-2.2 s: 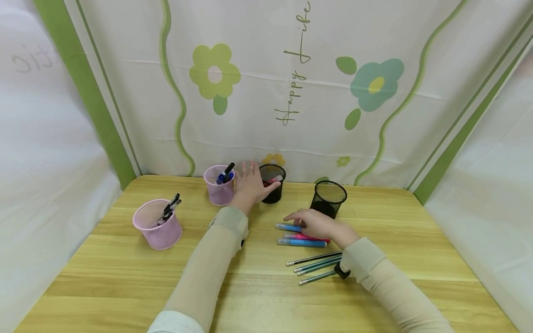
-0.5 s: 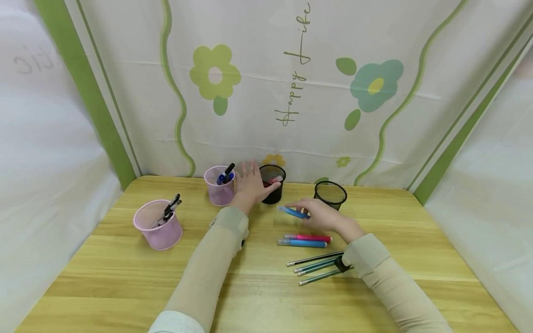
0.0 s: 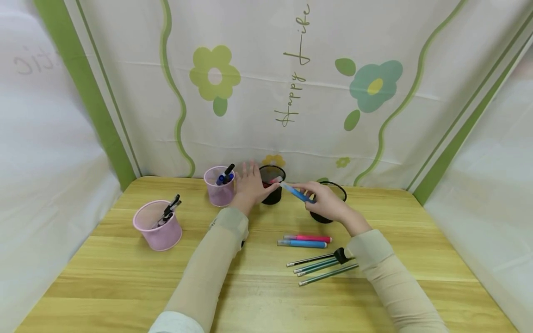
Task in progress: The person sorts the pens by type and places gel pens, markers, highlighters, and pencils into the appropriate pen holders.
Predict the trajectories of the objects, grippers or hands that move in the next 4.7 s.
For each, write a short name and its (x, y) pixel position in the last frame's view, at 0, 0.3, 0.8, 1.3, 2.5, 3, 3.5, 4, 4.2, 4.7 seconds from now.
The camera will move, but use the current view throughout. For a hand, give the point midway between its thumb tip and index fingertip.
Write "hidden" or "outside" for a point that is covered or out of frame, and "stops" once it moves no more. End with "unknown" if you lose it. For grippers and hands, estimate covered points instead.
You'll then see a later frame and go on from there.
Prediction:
blue highlighter with clear cap: (298, 194) (297, 185) (297, 172) (301, 165) (278, 179) stops
right hand: (299, 195) (298, 187) (298, 170) (301, 161) (291, 168) (288, 170) (287, 169) (287, 178) (288, 182) (288, 195)

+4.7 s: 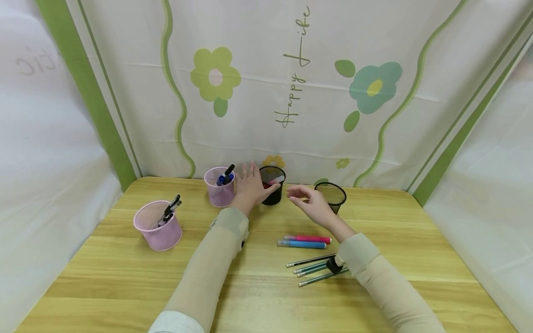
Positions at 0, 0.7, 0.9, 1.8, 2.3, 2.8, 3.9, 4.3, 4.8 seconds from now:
pink highlighter with clear cap: (308, 239) (308, 239) (308, 239) (305, 238) (307, 237) (307, 234) (307, 217) (305, 206) (302, 192)
right hand: (288, 195) (290, 215) (292, 225) (302, 237) (305, 238) (304, 236) (303, 217) (302, 206) (300, 191)

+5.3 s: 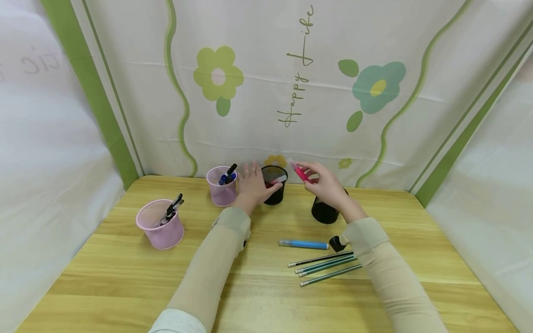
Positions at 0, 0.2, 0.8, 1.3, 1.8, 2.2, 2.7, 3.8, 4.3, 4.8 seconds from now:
pink highlighter with clear cap: (302, 176) (303, 170) (294, 163) (284, 174) (280, 180) stops
right hand: (300, 172) (302, 165) (297, 157) (292, 164) (293, 164) (293, 164) (295, 172) (295, 202) (294, 221) (296, 235)

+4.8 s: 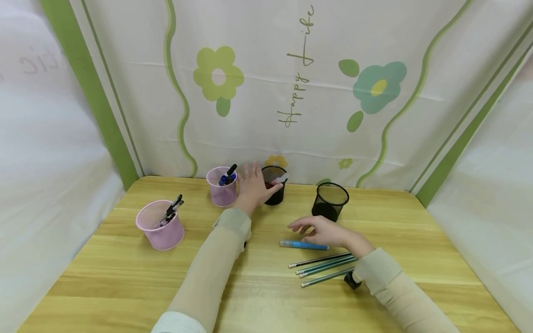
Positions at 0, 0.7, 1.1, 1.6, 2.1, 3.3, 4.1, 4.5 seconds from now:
blue highlighter with clear cap: (304, 245) (303, 244) (302, 245) (304, 244) (307, 233) (304, 198) (298, 170) (296, 164)
right hand: (296, 235) (298, 245) (298, 247) (300, 246) (305, 234) (302, 197) (297, 165) (294, 159)

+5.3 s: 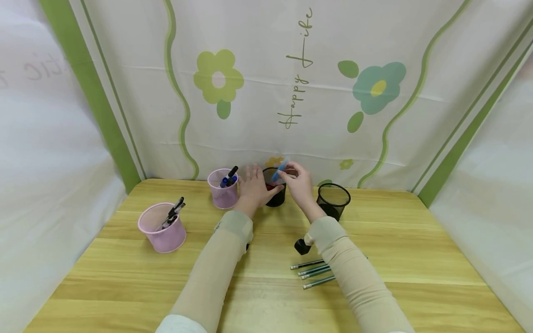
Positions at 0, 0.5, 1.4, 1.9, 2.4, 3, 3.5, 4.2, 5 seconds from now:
right hand: (280, 169) (281, 169) (285, 170) (291, 173) (297, 180) (307, 198) (313, 216) (313, 248) (311, 261)

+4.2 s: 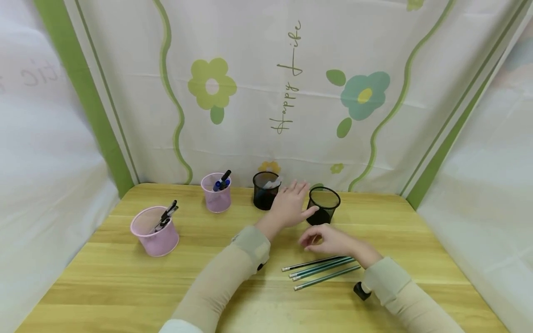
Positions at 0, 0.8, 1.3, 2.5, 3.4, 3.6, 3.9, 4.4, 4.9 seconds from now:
black pencil with eraser: (312, 263) (312, 263) (313, 262) (314, 260) (318, 255) (321, 253) (328, 248) (338, 226) (346, 204)
right hand: (303, 249) (302, 262) (305, 265) (309, 263) (314, 260) (317, 259) (325, 253) (337, 229) (344, 204)

